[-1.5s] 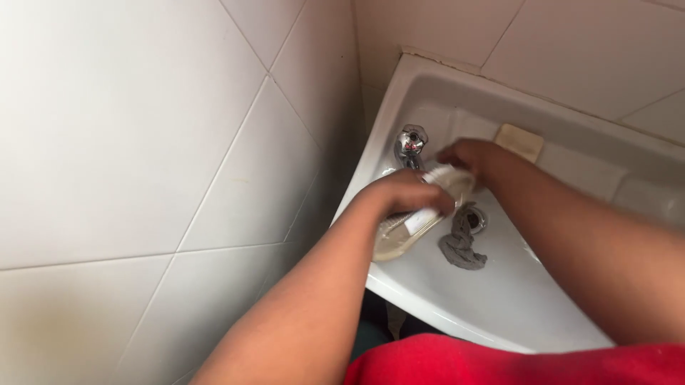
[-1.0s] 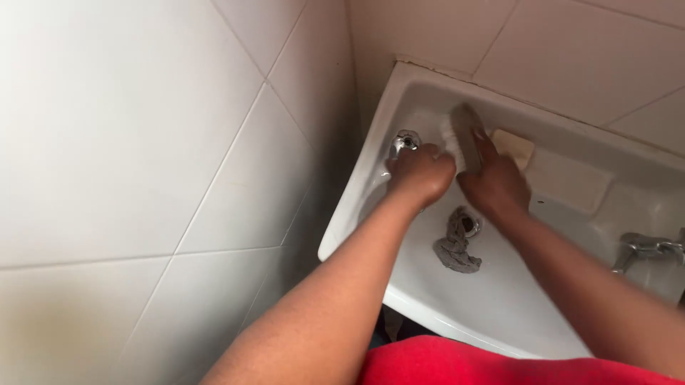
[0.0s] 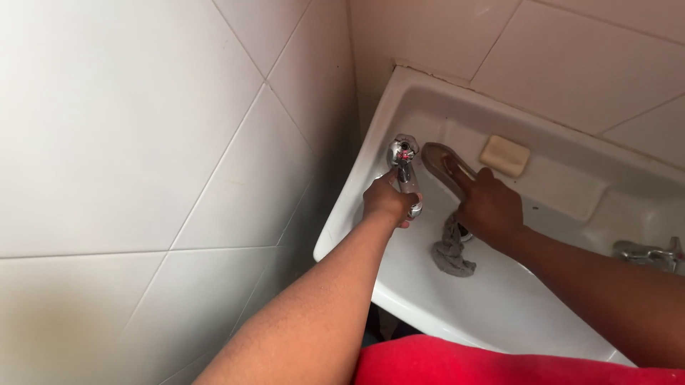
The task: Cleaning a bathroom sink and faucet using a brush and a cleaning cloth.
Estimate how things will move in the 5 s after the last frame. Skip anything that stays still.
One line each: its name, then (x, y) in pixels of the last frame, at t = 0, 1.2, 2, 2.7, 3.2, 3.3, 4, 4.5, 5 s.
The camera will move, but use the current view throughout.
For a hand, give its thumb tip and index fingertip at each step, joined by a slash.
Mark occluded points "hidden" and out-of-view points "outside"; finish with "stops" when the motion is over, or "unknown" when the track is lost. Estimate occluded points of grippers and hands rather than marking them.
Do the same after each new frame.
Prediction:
scrub brush with white bristles: (458, 180) (438, 144) (448, 154) (437, 155) (445, 157) (448, 148) (440, 130) (411, 94) (383, 139)
left hand: (420, 201)/(397, 170) (419, 201)/(395, 168) (422, 202)/(398, 166) (424, 202)/(401, 164) (424, 202)/(401, 163) (424, 202)/(401, 163) (422, 197)/(395, 164) (368, 208)/(356, 186) (346, 227)/(330, 216)
right hand: (461, 206)/(444, 155) (439, 173)/(435, 122) (455, 181)/(441, 127) (447, 188)/(440, 130) (452, 185)/(440, 129) (454, 177)/(443, 122) (454, 150)/(438, 105) (437, 124)/(400, 96) (404, 151)/(382, 137)

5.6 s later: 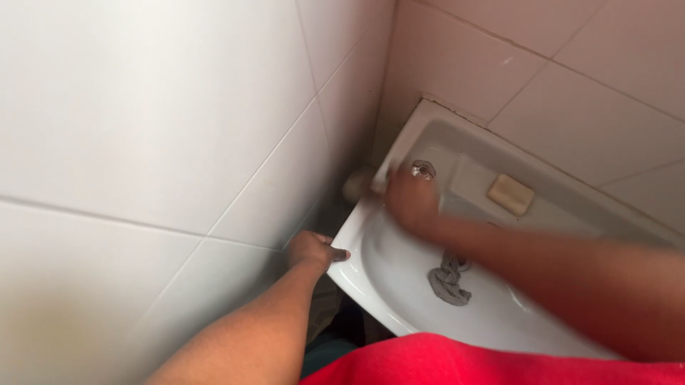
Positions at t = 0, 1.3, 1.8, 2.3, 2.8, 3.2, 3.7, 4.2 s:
scrub brush with white bristles: (380, 188) (404, 273) (407, 275) (414, 276) (428, 278) stops
left hand: (350, 258)/(330, 247) (364, 192)/(358, 186) (362, 191)/(357, 186) (368, 191)/(361, 185) (373, 187)/(367, 179) (377, 173)/(375, 166) (373, 174)/(369, 168) (378, 174)/(375, 167)
right hand: (397, 197)/(385, 179) (412, 314)/(423, 261) (414, 314)/(424, 262) (420, 311)/(430, 263) (433, 314)/(445, 268) stops

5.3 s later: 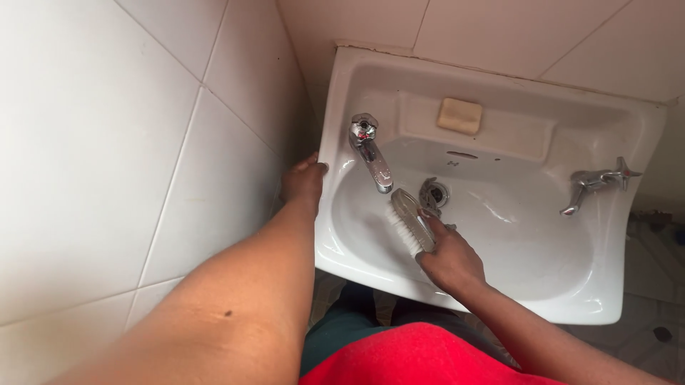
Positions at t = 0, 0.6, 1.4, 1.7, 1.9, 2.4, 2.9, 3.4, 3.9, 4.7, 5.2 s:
scrub brush with white bristles: (411, 224) (410, 223) (412, 220) (412, 217) (412, 218) (412, 218) (413, 218) (412, 215) (414, 215) (418, 219) (437, 196)
left hand: (326, 164)/(319, 155) (326, 152)/(317, 145) (333, 151)/(322, 138) (334, 152)/(319, 138) (333, 143)/(316, 128) (328, 147)/(312, 132) (323, 113)/(314, 104) (322, 97)/(321, 102) (326, 132)/(322, 125) (321, 128)/(321, 123) (326, 143)/(321, 138)
right hand: (425, 258)/(426, 209) (423, 257)/(424, 206) (424, 253)/(428, 205) (425, 251)/(430, 205) (426, 252)/(429, 204) (426, 253)/(428, 203) (426, 254)/(429, 203) (424, 251)/(428, 200) (426, 250)/(429, 200) (430, 255)/(435, 205) (435, 230)/(457, 179)

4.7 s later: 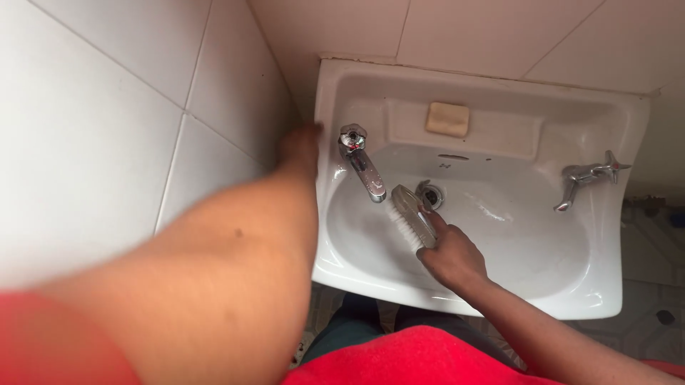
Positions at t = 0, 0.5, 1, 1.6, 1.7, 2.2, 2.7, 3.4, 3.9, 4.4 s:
scrub brush with white bristles: (412, 221) (428, 197) (350, 75) (326, 172) (323, 206) (322, 210) (330, 218) (339, 215) (350, 254) (354, 255)
left hand: (313, 138)/(313, 133) (318, 153)/(313, 148) (317, 198)/(311, 185) (313, 204)/(306, 197) (312, 213)/(307, 203) (303, 199)/(309, 193) (304, 179)/(313, 186) (311, 180)/(310, 174) (323, 196)/(312, 178) (327, 197)/(309, 177)
right hand: (426, 256)/(428, 206) (428, 231)/(446, 180) (380, 94)/(343, 82) (325, 182)/(307, 166) (338, 224)/(308, 191) (330, 243)/(326, 183) (333, 243)/(344, 182) (332, 230)/(355, 182) (348, 262)/(360, 218) (354, 265)/(365, 223)

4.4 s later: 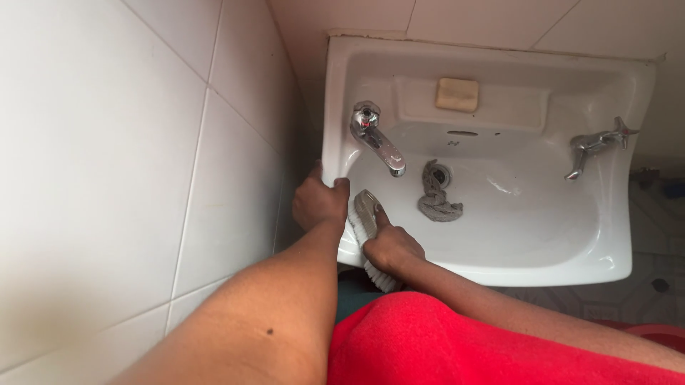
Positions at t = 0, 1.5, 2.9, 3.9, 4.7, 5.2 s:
scrub brush with white bristles: (374, 237) (370, 233) (367, 236) (366, 201) (347, 175) (350, 170)
left hand: (342, 180)/(321, 161) (325, 163)/(317, 151) (324, 164)/(316, 154) (333, 149)/(320, 142) (313, 138)/(315, 143) (311, 139)/(318, 145)
right hand: (376, 246)/(381, 204) (374, 246)/(380, 201) (373, 246)/(377, 203) (365, 231)/(379, 175) (344, 202)/(338, 150) (352, 204)/(337, 155)

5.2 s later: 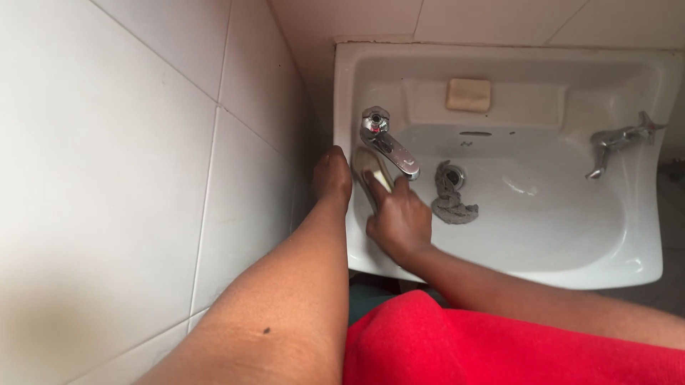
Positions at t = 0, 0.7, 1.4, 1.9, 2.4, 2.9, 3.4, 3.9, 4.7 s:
scrub brush with white bristles: (379, 187) (373, 200) (373, 184) (377, 201) (399, 213) (418, 214) (426, 199) (427, 193) (427, 193)
grey cleaning cloth: (452, 200) (452, 200) (452, 200) (452, 200) (452, 200) (452, 200) (463, 165) (435, 176) (357, 106)
left hand: (336, 152)/(343, 158) (331, 147)/(335, 156) (331, 147)/(335, 156) (329, 144)/(334, 158) (334, 145)/(335, 160) (384, 185)/(353, 162) (414, 190)/(394, 165) (430, 187)/(418, 186) (350, 138)/(344, 126)
right hand: (379, 221)/(365, 171) (374, 232)/(362, 179) (376, 223)/(365, 174) (374, 236)/(362, 184) (400, 245)/(384, 201) (440, 218)/(438, 203) (461, 171)/(463, 169) (447, 128)/(440, 127) (368, 70)/(369, 67)

